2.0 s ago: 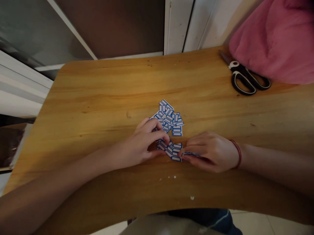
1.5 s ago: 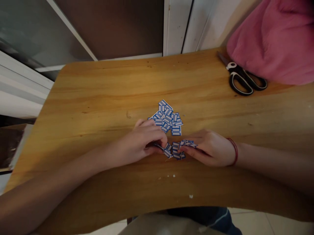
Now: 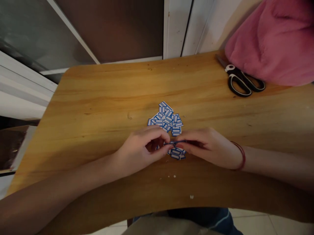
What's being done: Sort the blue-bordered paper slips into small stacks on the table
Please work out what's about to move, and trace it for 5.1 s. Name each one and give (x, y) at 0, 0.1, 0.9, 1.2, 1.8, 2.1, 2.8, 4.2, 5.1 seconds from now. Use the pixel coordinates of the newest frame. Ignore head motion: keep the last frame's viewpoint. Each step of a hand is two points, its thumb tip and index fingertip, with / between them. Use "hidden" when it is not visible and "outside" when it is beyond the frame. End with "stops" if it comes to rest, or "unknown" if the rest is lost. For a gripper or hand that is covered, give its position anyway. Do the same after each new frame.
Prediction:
small stack of blue-bordered paper slips: (175, 143) (174, 138) (182, 127) (182, 127) (180, 123) (174, 123) (173, 123) (204, 86) (207, 86)
left hand: (171, 144)/(169, 145) (170, 141)/(169, 141) (165, 139)/(176, 125) (164, 137)/(176, 118) (166, 131)/(173, 120) (169, 128)/(170, 126) (168, 127)/(168, 127) (160, 121)/(164, 117) (162, 108)/(160, 100)
right hand: (178, 144)/(174, 148) (179, 141)/(172, 139) (180, 128)/(177, 123) (180, 129)/(178, 123) (180, 126)/(176, 122) (176, 127)/(173, 123) (175, 126)/(173, 124) (204, 87)/(208, 88) (182, 105)/(180, 104)

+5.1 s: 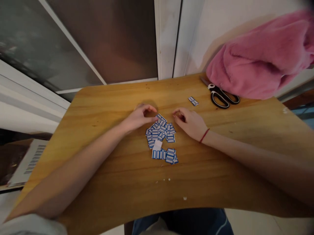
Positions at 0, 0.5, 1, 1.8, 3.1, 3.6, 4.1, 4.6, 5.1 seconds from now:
small stack of blue-bordered paper slips: hidden hidden hidden hidden (171, 126) (165, 119) (165, 123) (168, 118) (168, 118)
paper slip with a plain white back: (158, 146) (158, 146) (158, 146) (161, 124) hidden hidden hidden hidden hidden
left hand: (157, 120)/(156, 113) (158, 119)/(156, 114) (156, 121)/(156, 118) (161, 128)/(159, 130) (160, 155)/(160, 157) (163, 122)/(161, 121) (166, 127)/(158, 128) (174, 159)/(170, 152) (164, 153)/(162, 152)
right hand: (174, 117)/(172, 116) (167, 121)/(165, 119) (167, 122)/(165, 121) (172, 116)/(169, 131) (168, 128)/(175, 126) (167, 123)/(169, 114) (165, 127)/(166, 124) (167, 119)/(171, 118) (166, 119)/(171, 118)

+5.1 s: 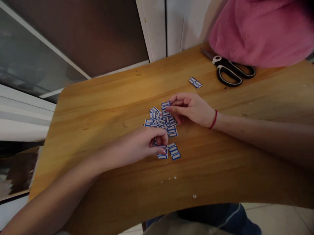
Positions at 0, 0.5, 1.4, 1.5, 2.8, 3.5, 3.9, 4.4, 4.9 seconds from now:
small stack of blue-bordered paper slips: (166, 108) (165, 108) (161, 117) (161, 117) (149, 105) (162, 117) (164, 109) (162, 107) (161, 109)
left hand: (166, 150)/(164, 149) (174, 151)/(172, 146) (161, 120)/(159, 115) (161, 120)/(159, 116) (151, 106)/(145, 103) (167, 121)/(160, 119) (164, 118)/(161, 120) (159, 113)/(156, 115) (160, 115)/(159, 109)
right hand: (164, 110)/(170, 108) (164, 111)/(169, 108) (166, 118)/(162, 120) (166, 118)/(162, 120) (171, 117)/(176, 113) (165, 120)/(166, 116) (165, 110)/(168, 114) (166, 108)/(170, 114) (165, 111)/(168, 110)

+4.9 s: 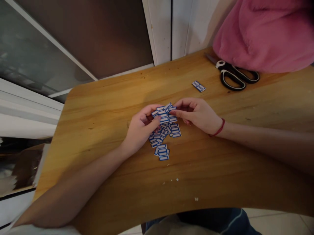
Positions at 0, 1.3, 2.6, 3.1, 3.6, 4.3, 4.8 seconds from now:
small stack of blue-bordered paper slips: (164, 112) (167, 114) (165, 121) (168, 120) (168, 117) stops
left hand: (163, 117)/(163, 111) (168, 118)/(161, 119) (162, 114)/(170, 114) (169, 126)/(174, 109) (158, 133)/(153, 126) (154, 142)/(152, 135) (156, 136)/(155, 129)
right hand: (169, 113)/(172, 113) (168, 116)/(177, 124) (166, 125)/(175, 130) (167, 122)/(178, 128) (166, 119)/(174, 126) stops

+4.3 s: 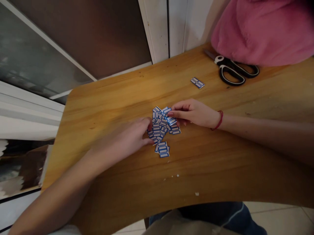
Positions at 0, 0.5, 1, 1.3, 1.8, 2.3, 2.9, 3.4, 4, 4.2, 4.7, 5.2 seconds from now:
small stack of blue-bordered paper slips: (168, 114) (167, 113) (166, 116) (165, 117) (165, 119) (166, 115) (167, 116) (167, 118) (168, 118) (167, 117) (168, 112) (188, 83)
left hand: (154, 140)/(152, 133) (156, 134)/(155, 127) (160, 130)/(152, 128) (165, 122)/(155, 121) (167, 125)/(166, 118) (164, 119)/(163, 115) (163, 121)/(166, 118) (165, 123)/(166, 119) (165, 121)/(165, 120) (165, 120)/(164, 118) (166, 120)/(161, 109) (162, 117)/(157, 103)
right hand: (165, 115)/(174, 122) (165, 115)/(174, 121) (165, 119)/(175, 125) (167, 120)/(176, 126) (166, 122)/(177, 130) (168, 116)/(170, 118) (171, 119)/(167, 117) (169, 122)/(167, 119) (170, 121)/(168, 116) (170, 120)/(168, 116) (170, 111)/(171, 110) (193, 84)/(190, 82)

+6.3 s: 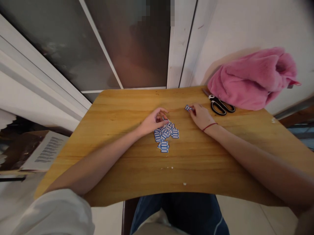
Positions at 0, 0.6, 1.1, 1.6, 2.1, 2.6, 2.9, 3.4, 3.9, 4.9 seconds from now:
left hand: (169, 122)/(167, 114) (169, 122)/(168, 114) (169, 122)/(168, 114) (165, 116)/(164, 109) (160, 115)/(161, 110) (164, 121)/(165, 117) (167, 124)/(167, 119) (162, 125)/(163, 119) (163, 126)/(163, 120) (162, 124)/(161, 121)
right hand: (191, 110)/(188, 108) (190, 110)/(188, 108) (191, 110)/(188, 110) (192, 109)/(191, 111) (197, 102)/(191, 100) (170, 125)/(169, 120) (170, 125)/(170, 123) (173, 126)/(173, 124) (176, 121)/(174, 119) (174, 125)/(174, 122)

